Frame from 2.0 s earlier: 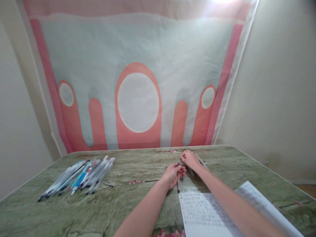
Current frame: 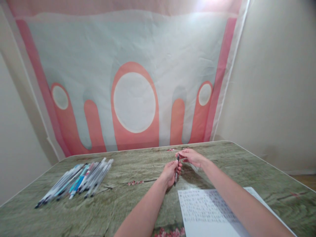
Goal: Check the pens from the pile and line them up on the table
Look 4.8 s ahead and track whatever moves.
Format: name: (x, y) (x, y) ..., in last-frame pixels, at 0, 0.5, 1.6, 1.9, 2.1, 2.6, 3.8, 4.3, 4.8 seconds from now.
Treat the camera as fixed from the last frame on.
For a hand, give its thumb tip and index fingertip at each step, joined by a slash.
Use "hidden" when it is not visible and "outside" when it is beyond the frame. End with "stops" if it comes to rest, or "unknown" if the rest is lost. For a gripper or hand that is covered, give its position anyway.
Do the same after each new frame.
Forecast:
right hand: (179, 153)/(177, 156) (179, 152)/(178, 155) (185, 152)/(184, 148) (186, 157)/(183, 153) (187, 158)/(185, 156) (185, 159)/(185, 158) unknown

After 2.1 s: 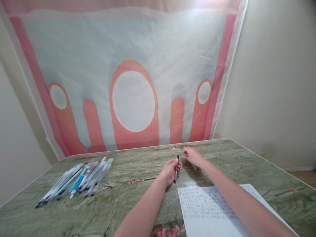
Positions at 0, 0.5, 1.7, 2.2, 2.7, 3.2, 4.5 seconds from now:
clear pen with black grip: (176, 169) (177, 169) (176, 169) (176, 168) (179, 170) (177, 169) (173, 160)
thin pen refill: hidden hidden hidden hidden (189, 147) (184, 165) hidden
left hand: (178, 159)/(179, 162) (178, 159)/(180, 162) (178, 160)/(180, 161) (177, 159)/(179, 161) (183, 162)/(183, 166) (178, 159)/(179, 160) (172, 155)/(173, 153)

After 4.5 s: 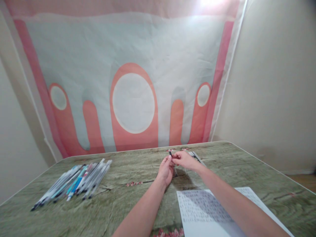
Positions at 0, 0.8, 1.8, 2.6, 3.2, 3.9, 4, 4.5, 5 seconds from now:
clear pen with black grip: (173, 162) (184, 164) (184, 163) (183, 164) (187, 165) stops
translucent white pen: (101, 178) (101, 178) (101, 178) (101, 178) (105, 178) (110, 179) (119, 175) (171, 169) (170, 183)
left hand: (171, 157)/(172, 155) (180, 168)/(179, 161) (190, 175)/(190, 168) (186, 173)/(188, 167) (120, 168)/(119, 163) (113, 175)/(109, 179) (123, 172)/(119, 175) (172, 162)/(172, 166) (173, 165)/(174, 168)
right hand: (173, 160)/(173, 162) (184, 157)/(184, 157) (185, 161)/(187, 162) (182, 154)/(185, 157) (171, 171)/(171, 173) (170, 174)/(170, 176) (170, 173)/(170, 175) (178, 157)/(175, 160) (175, 161)/(171, 164)

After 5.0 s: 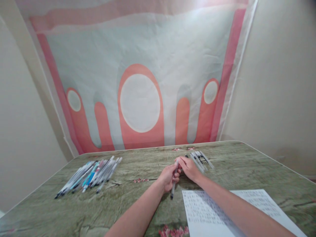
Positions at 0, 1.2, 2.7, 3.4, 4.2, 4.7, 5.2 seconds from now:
left hand: (178, 163)/(180, 167) (174, 162)/(177, 165) (178, 164)/(177, 168) (179, 166)/(181, 167) (181, 169)/(181, 168) (180, 168)/(181, 167) (174, 162)/(176, 161)
right hand: (180, 159)/(176, 162) (182, 157)/(184, 163) (176, 160)/(178, 165) (187, 149)/(186, 150) (184, 154)/(184, 154) (186, 159)/(183, 154) (178, 157)/(178, 163)

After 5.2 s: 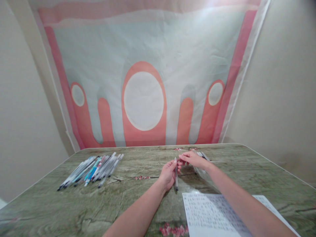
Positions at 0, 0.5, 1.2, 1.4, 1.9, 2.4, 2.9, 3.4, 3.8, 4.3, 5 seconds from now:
translucent white pen: (176, 174) (169, 163) (167, 159) stops
left hand: (176, 161)/(178, 161) (163, 157)/(163, 156) (169, 158)/(169, 160) stops
right hand: (180, 157)/(180, 163) (177, 165)/(179, 173) (176, 161)/(180, 166) (177, 160)/(180, 165) (177, 159)/(178, 166) (177, 159)/(179, 164) (176, 161)/(178, 166) (178, 163)/(179, 164) (187, 155)/(187, 155) (187, 161)/(188, 159) (187, 161)/(187, 160)

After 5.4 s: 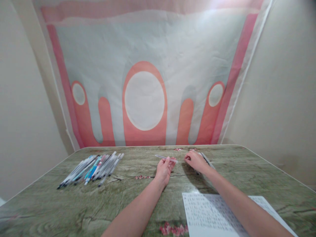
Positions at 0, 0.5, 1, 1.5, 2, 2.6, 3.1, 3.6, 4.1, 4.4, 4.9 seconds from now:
translucent white pen: (166, 158) (168, 159) (165, 158) (163, 157) (166, 157) (178, 165) (185, 162) (186, 164) stops
thin pen refill: hidden hidden (177, 164) (177, 166) (187, 165) hidden hidden hidden hidden hidden hidden
left hand: (169, 157)/(168, 160) (170, 158)/(168, 160) (169, 157)/(168, 160) (165, 156)/(165, 158) (169, 157)/(166, 155) (180, 166)/(178, 158) (187, 163)/(184, 159) (198, 179)/(190, 163) (196, 177)/(192, 164) (188, 173)/(185, 162) (121, 161)/(121, 159)
right hand: (185, 159)/(186, 161) (178, 162)/(180, 166) (182, 166)/(184, 168) (189, 173)/(183, 168) (196, 171)/(192, 166) (192, 162)/(195, 165) (196, 158)/(200, 161) (203, 153)/(205, 156) (201, 154)/(204, 156) (198, 155)/(201, 158) (192, 161)/(196, 163)

